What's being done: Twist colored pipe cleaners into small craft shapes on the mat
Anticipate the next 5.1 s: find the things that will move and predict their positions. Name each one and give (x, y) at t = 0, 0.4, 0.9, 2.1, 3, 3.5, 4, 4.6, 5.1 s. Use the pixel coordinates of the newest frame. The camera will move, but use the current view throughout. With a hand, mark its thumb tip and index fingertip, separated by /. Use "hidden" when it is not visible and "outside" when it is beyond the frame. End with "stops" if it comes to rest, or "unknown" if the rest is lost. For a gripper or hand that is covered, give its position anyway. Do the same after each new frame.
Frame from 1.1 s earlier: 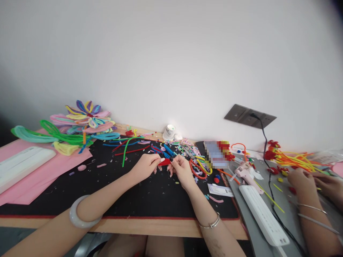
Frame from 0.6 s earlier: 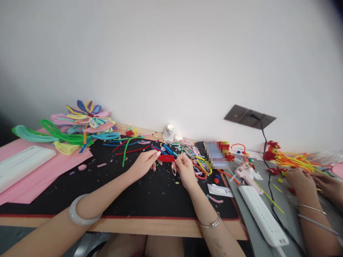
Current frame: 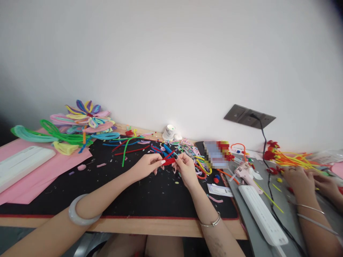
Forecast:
left hand: (165, 161)/(163, 168) (165, 161)/(161, 168) (165, 161)/(160, 168) (167, 174)/(161, 180) (161, 155)/(161, 161) (164, 161)/(161, 163) (162, 161)/(159, 158) (161, 160)/(159, 162) (161, 161)/(158, 165)
right hand: (176, 156)/(177, 161) (173, 160)/(171, 160) (170, 162)/(170, 164) (170, 164)/(171, 168) (178, 156)/(179, 160) stops

